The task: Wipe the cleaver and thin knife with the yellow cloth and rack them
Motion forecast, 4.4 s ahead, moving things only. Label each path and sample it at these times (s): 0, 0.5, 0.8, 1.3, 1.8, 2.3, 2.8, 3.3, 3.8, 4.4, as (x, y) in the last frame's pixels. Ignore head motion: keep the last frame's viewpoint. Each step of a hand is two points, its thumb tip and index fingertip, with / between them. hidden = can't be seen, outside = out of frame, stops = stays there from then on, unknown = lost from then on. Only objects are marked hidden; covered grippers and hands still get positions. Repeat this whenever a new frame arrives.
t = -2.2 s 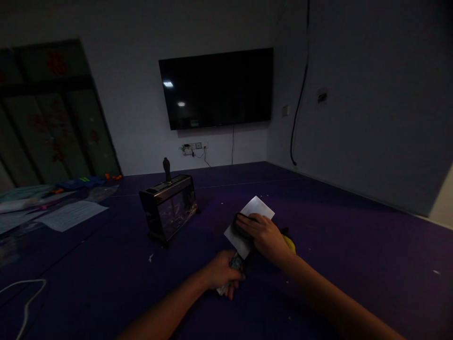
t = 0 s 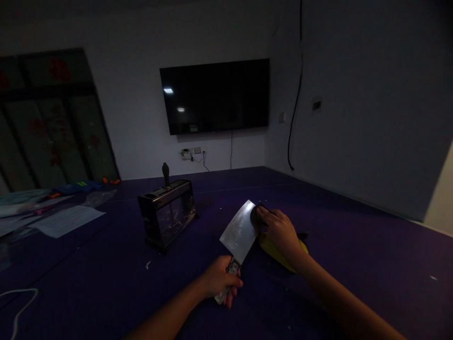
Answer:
left hand: (245, 287)/(239, 274) (242, 282)/(238, 271) (243, 282)/(238, 271) (244, 280)/(238, 271) (244, 281)/(237, 270) (243, 291)/(242, 281) (243, 277)/(236, 269) (246, 290)/(241, 278) (243, 279)/(237, 269) (246, 286)/(239, 274)
right hand: (270, 225)/(255, 212) (271, 226)/(256, 213) (270, 226)/(256, 214) (269, 227)/(255, 215) (265, 230)/(250, 218) (266, 226)/(250, 211) (263, 230)/(247, 219) (262, 229)/(245, 216) (257, 231)/(242, 221) (256, 232)/(241, 222)

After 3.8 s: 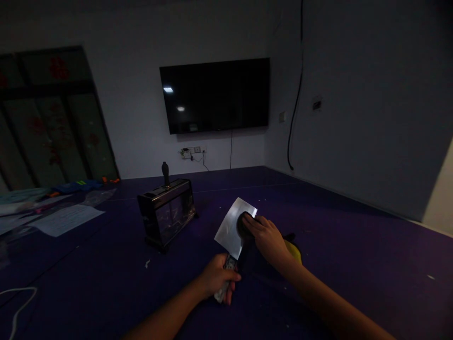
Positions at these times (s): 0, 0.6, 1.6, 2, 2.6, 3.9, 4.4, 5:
left hand: (242, 278)/(236, 269) (245, 285)/(239, 273) (237, 268)/(234, 262) (242, 284)/(238, 273) (239, 275)/(236, 267) (237, 270)/(235, 264) (243, 286)/(240, 278) (238, 268)/(235, 264)
right hand: (257, 231)/(242, 221) (256, 231)/(241, 221) (254, 236)/(237, 227) (250, 236)/(235, 226) (247, 238)/(232, 231) (243, 243)/(229, 236) (240, 245)/(227, 236) (238, 249)/(225, 241)

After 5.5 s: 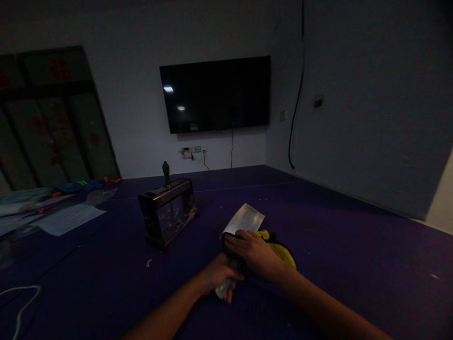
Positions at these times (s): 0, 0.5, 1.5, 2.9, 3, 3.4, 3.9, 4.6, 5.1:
steel cleaver: (237, 237) (224, 231) (238, 225) (232, 231) (233, 232) (237, 234) (226, 229) (229, 230) (241, 237)
yellow cloth with dark trim: (273, 252) (274, 251) (264, 243) (266, 246) (266, 245) (270, 245) (273, 248) (273, 246) (274, 244)
left hand: (244, 280)/(237, 281) (238, 260)/(234, 261) (230, 254)/(221, 243) (233, 252)/(226, 264) (234, 255)/(226, 267) (236, 259)/(228, 271) (229, 250)/(222, 265) (230, 255)/(225, 260) (237, 263)/(229, 270)
right hand: (235, 255)/(223, 246) (240, 250)/(227, 243) (262, 216)/(255, 220) (262, 234)/(243, 220) (262, 233)/(243, 219) (269, 225)/(250, 210) (252, 239)/(233, 233) (257, 240)/(236, 232) (273, 222)/(256, 207)

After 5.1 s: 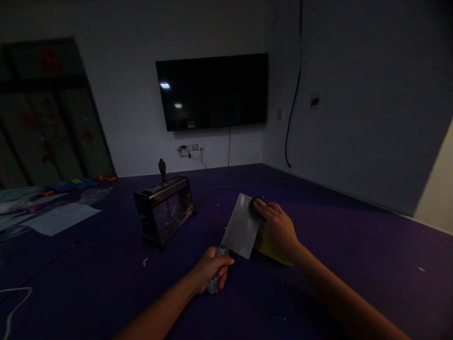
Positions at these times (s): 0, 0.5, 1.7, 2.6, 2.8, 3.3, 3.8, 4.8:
steel cleaver: (238, 234) (233, 231) (241, 238) (226, 228) (226, 229) (242, 240) (234, 232) (242, 241)
left hand: (233, 260)/(226, 267) (231, 256)/(225, 264) (236, 263)/(227, 270) (226, 251)/(223, 257) (227, 252)/(224, 259) (236, 265)/(231, 268) (231, 259)/(228, 264) (236, 267)/(230, 271)
right hand: (269, 219)/(252, 204) (255, 228)/(239, 220) (269, 220)/(252, 206) (235, 247)/(224, 244) (237, 245)/(224, 242) (268, 220)/(251, 209) (248, 234)/(231, 228) (266, 219)/(251, 208)

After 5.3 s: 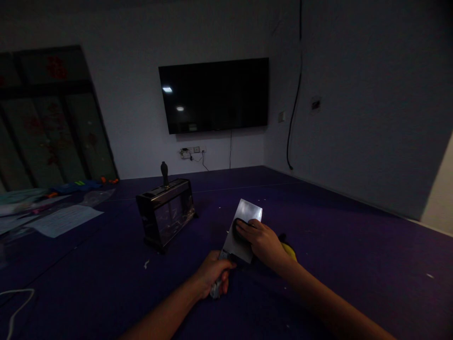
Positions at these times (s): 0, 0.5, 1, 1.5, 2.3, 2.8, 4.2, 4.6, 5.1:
steel cleaver: (238, 238) (234, 235) (243, 244) (245, 246) (237, 236) (246, 247) (243, 245) (236, 236) (240, 240)
left hand: (235, 265)/(231, 269) (231, 261)/(226, 269) (239, 270)/(231, 276) (240, 272)/(232, 276) (234, 264)/(229, 272) (240, 273)/(235, 275) (240, 271)/(232, 276) (234, 262)/(229, 267) (236, 267)/(231, 272)
right hand: (251, 236)/(234, 228) (235, 254)/(223, 246) (266, 229)/(246, 217) (269, 226)/(250, 215) (237, 248)/(225, 241) (267, 225)/(250, 213) (261, 227)/(245, 215) (262, 228)/(249, 215) (260, 230)/(245, 219)

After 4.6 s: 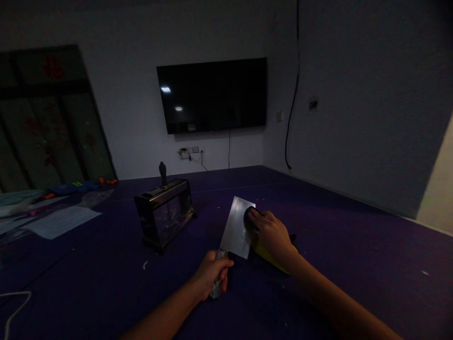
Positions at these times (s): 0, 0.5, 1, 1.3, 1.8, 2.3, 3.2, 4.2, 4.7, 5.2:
steel cleaver: (235, 235) (239, 240) (237, 239) (230, 233) (239, 240) (231, 233) (237, 238) (222, 231) (232, 234) (230, 233)
left hand: (233, 261)/(228, 266) (235, 266)/(230, 271) (233, 266)/(229, 270) (229, 257)/(224, 265) (234, 268)/(231, 271) (229, 260)/(225, 264) (234, 264)/(229, 273) (224, 251)/(219, 263) (230, 259)/(227, 267) (229, 258)/(226, 266)
right hand: (261, 227)/(247, 215) (258, 229)/(243, 219) (255, 230)/(240, 220) (257, 229)/(243, 218) (249, 233)/(235, 224) (250, 232)/(235, 224) (242, 240)/(229, 232) (242, 240)/(230, 234) (234, 247)/(223, 238) (235, 246)/(223, 239)

